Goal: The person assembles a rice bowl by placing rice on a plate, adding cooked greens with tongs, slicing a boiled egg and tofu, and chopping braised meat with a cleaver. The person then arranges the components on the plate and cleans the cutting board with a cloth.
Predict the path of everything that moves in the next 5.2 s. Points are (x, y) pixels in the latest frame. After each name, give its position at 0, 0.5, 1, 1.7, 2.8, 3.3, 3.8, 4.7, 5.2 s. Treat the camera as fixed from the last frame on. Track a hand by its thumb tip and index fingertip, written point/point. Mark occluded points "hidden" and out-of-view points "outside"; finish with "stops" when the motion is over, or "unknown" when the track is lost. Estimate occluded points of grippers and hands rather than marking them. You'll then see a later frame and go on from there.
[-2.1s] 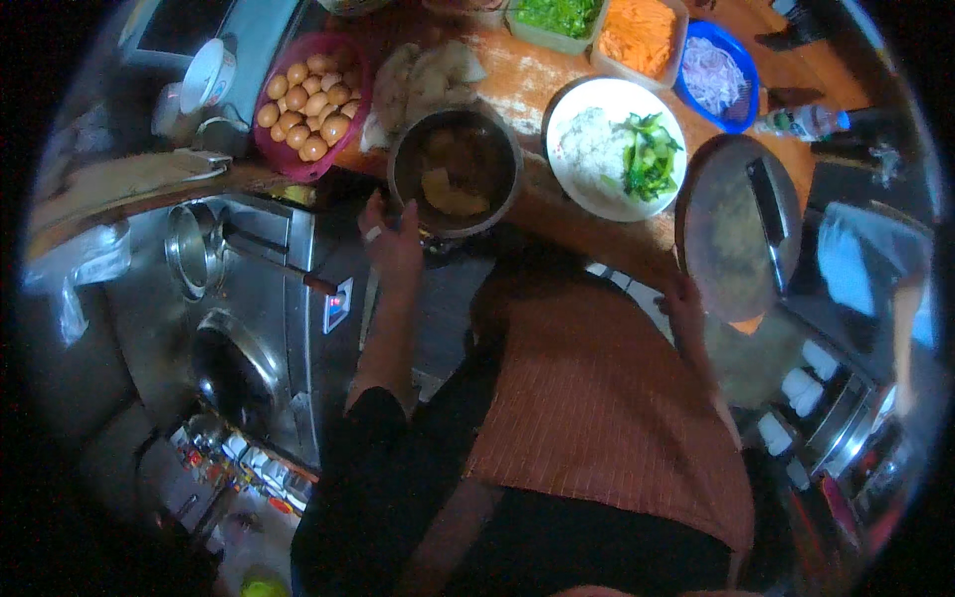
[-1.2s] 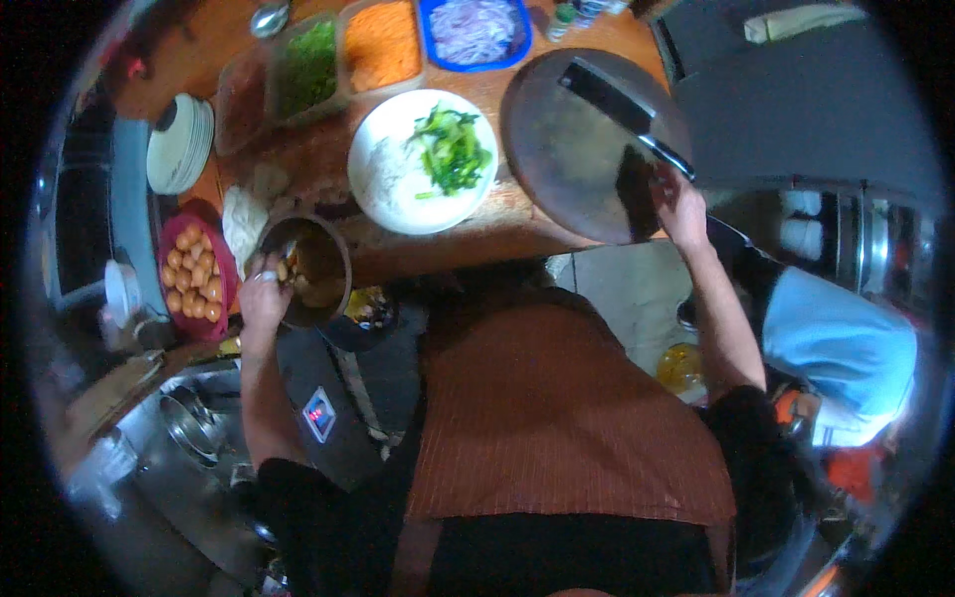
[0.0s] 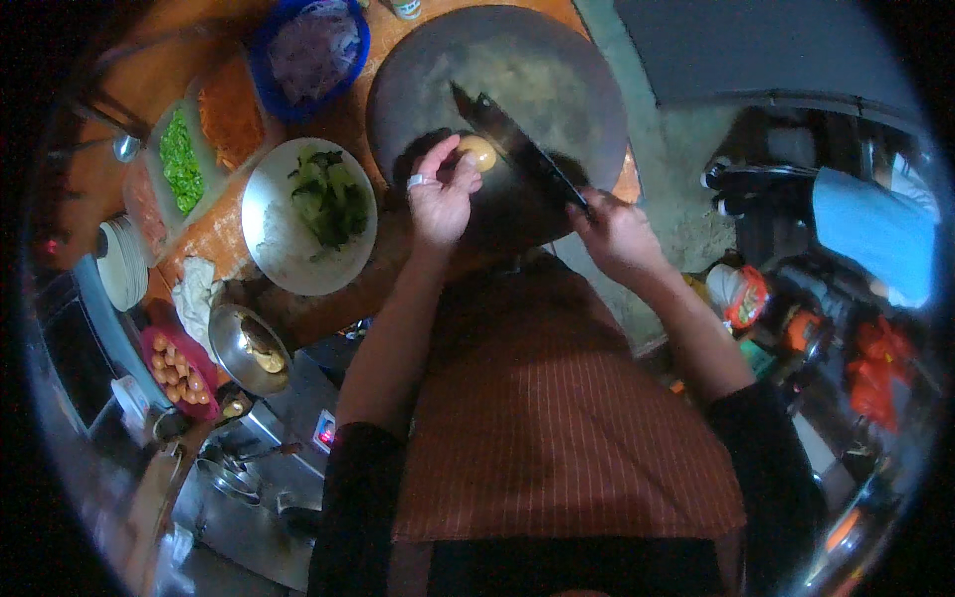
black cleaver: (525, 152) (548, 140) (548, 133) (523, 147) (580, 131) (553, 139) (575, 126) (577, 132) (601, 125)
boiled egg half: (476, 154) (497, 133) (495, 137) (487, 135) hidden hidden (314, 153) stops
left hand: (470, 155)/(457, 135) (489, 142)/(475, 123) (491, 147)/(473, 130) (492, 145)/(476, 131) (386, 209)/(367, 193) (331, 159)/(308, 151) (398, 134)/(371, 113) (339, 202)/(316, 176) (257, 324)/(249, 318)
right hand: (575, 210)/(577, 198) (594, 200)/(594, 191) (603, 207)/(608, 200) (568, 210)/(582, 204) (603, 190)/(604, 192) (586, 206)/(590, 210) (595, 197)/(604, 200) (619, 180)/(621, 168) (638, 180)/(648, 160)

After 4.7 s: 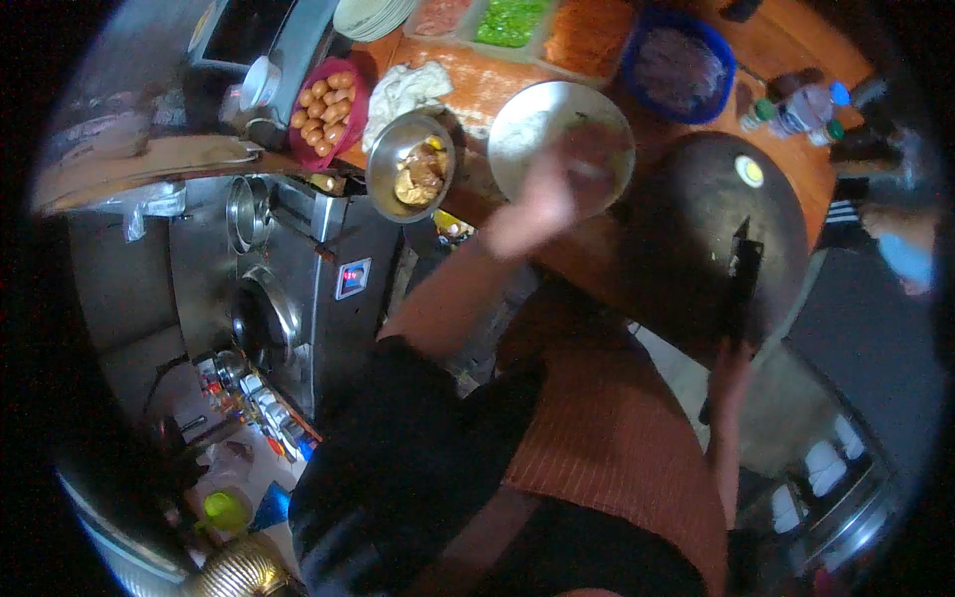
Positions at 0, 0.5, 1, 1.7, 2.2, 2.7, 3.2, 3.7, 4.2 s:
black cleaver: (742, 291) (758, 306) (752, 306) (741, 294) (751, 304) (714, 243) (737, 334) (728, 334) (745, 296)
golden tofu sheet: (413, 188) (413, 188) (413, 188) (428, 166) (716, 235) (775, 224) stops
golden tofu slices: hidden hidden hidden hidden hidden hidden (728, 260) (729, 256) (698, 256)
left hand: (596, 169)/(603, 140) (428, 160)/(424, 149) (437, 157)/(430, 149) (424, 159)/(418, 152) (697, 275)/(708, 263) (661, 227)/(655, 208) (747, 230)/(740, 223) (735, 233)/(729, 216) (656, 246)/(653, 224)
right hand: (730, 343)/(737, 337) (734, 355)/(751, 350) (732, 349)/(743, 348) (724, 340)/(741, 340) (731, 353)/(736, 353) (727, 303)/(732, 295) (729, 387)/(728, 394) (713, 380)/(711, 387) (725, 358)/(729, 362)

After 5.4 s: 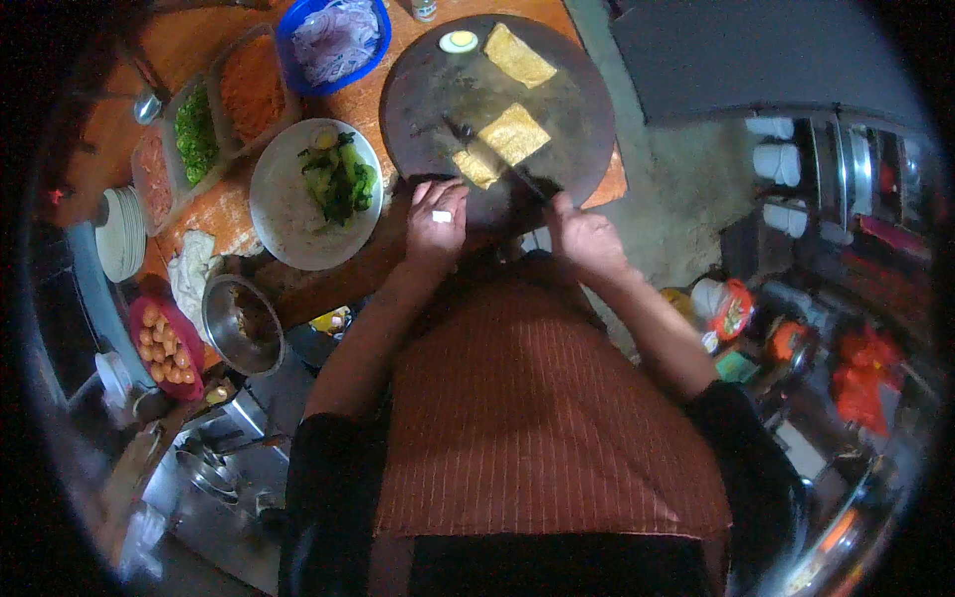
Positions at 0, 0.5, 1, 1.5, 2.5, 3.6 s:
black cleaver: (504, 167) (593, 162) (596, 153) (601, 151) (587, 151) (592, 148)
golden tofu slices: (501, 145) (518, 149) (421, 143) (310, 142) (300, 155) (300, 155)
left hand: (466, 198)/(468, 187) (529, 137)/(544, 124) (419, 159)/(412, 146) (310, 146)/(306, 140) (340, 180)/(326, 175) (275, 312)/(256, 290)
right hand: (556, 216)/(565, 214) (604, 214)/(609, 215) (607, 197)/(614, 199) (608, 197)/(619, 198) (597, 196)/(607, 198) (604, 189)/(612, 195)

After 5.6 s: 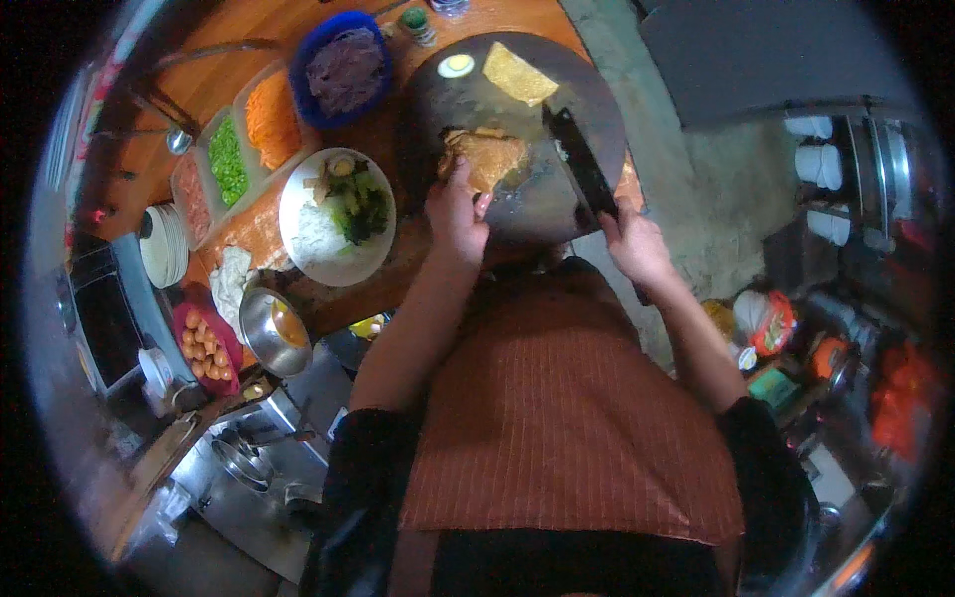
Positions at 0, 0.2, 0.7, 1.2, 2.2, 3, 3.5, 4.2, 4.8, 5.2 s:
black cleaver: (582, 164) (576, 163) (516, 153) (506, 147) (479, 154) (468, 132) (477, 155) (464, 153) (485, 163) (480, 181)
braised meat: (486, 157) (493, 160) (494, 163) (486, 163) (480, 164) (469, 162) (472, 159) (466, 170) (478, 164) (484, 160)
left hand: (457, 157)/(456, 153) (474, 179)/(439, 153) (492, 195)/(486, 165) (495, 195)/(486, 170) (469, 198)/(446, 178) (471, 191)/(438, 183) (469, 192)/(437, 187) (452, 207)/(423, 201) (463, 208)/(438, 201) (466, 206)/(442, 195)
right hand: (605, 217)/(619, 208) (603, 220)/(615, 212) (558, 204)/(565, 200) (557, 202)/(559, 194) (534, 210)/(535, 201) (538, 179)/(537, 168) (527, 184)/(530, 175) (521, 188)/(533, 177) (545, 211)/(547, 202) (535, 216)/(538, 209)

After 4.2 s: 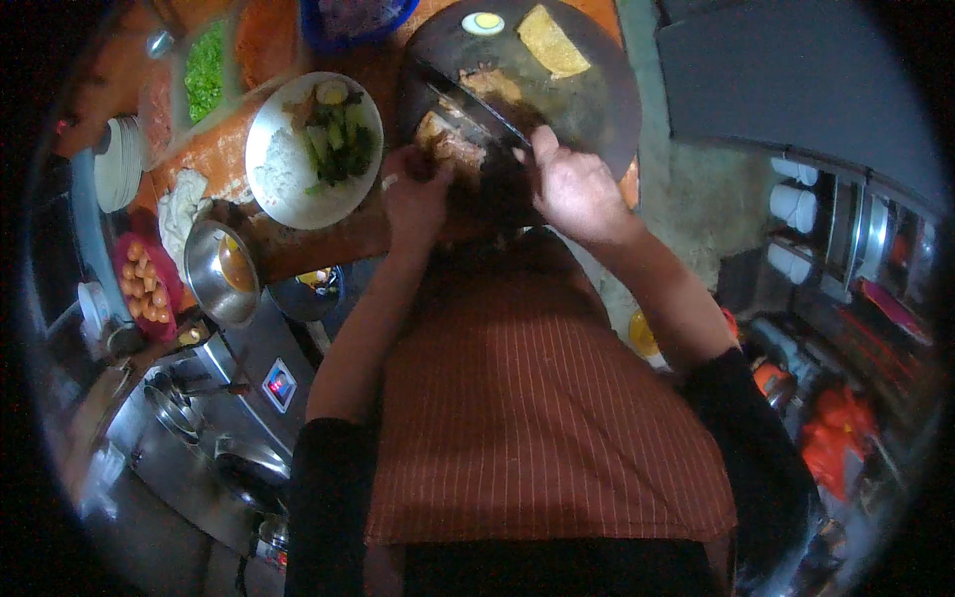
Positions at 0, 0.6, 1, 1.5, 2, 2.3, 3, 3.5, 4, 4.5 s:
black cleaver: (477, 109) (494, 124) (486, 142) (481, 152) (532, 97) (494, 96) (499, 102) (523, 79) (535, 103) (548, 133)
braised meat: (470, 127) (484, 124) (494, 122) (494, 122) (490, 113) stops
small meat scrap: hidden hidden hidden hidden (462, 153) (410, 173) (232, 266) hidden hidden hidden
left hand: (445, 163)/(413, 150) (456, 166)/(429, 153) (461, 164)/(438, 148) (449, 172)/(423, 148) (479, 164)/(456, 143) (401, 181)/(376, 162) (237, 277)/(212, 265) (268, 288)/(250, 284) (458, 147)/(447, 138) (456, 176)/(451, 157)
right hand: (530, 160)/(544, 151) (546, 188)/(550, 180) (534, 191)/(539, 184) (530, 193)/(544, 189) (575, 174)/(589, 164) (525, 180)/(540, 172) (531, 178)/(545, 166) (584, 100)/(597, 89) (585, 125)/(587, 115) (579, 190)/(592, 177)

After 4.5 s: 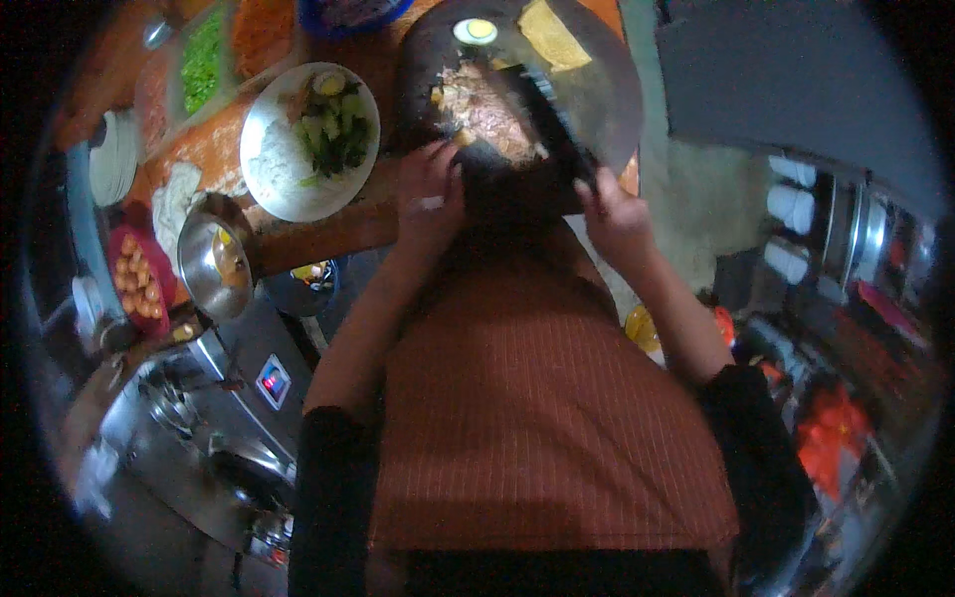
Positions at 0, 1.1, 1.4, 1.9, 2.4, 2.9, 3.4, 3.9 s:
black cleaver: (549, 127) (579, 202) (543, 186) (547, 162) (553, 163) (576, 183) (522, 178) (524, 215)
white plate of rice and greens: (310, 142) (310, 142) (310, 142) (330, 137) (326, 135) (316, 145) stops
braised meat: (486, 112) (486, 112) (486, 112) (486, 112) (486, 112) (486, 112) (495, 103) (495, 137)
left hand: (454, 170)/(449, 150) (461, 194)/(460, 139) (267, 169)/(264, 163) (271, 106)/(269, 100) (281, 198)/(282, 200) (431, 148)/(422, 125) (541, 170)/(561, 108) (542, 159)/(554, 128)
right hand: (580, 185)/(592, 173) (567, 243)/(562, 256) (533, 232)/(530, 246) (547, 214)/(552, 225) (560, 214)/(558, 222) (575, 224)/(565, 243) (513, 201)/(502, 214) (511, 229)/(505, 236)

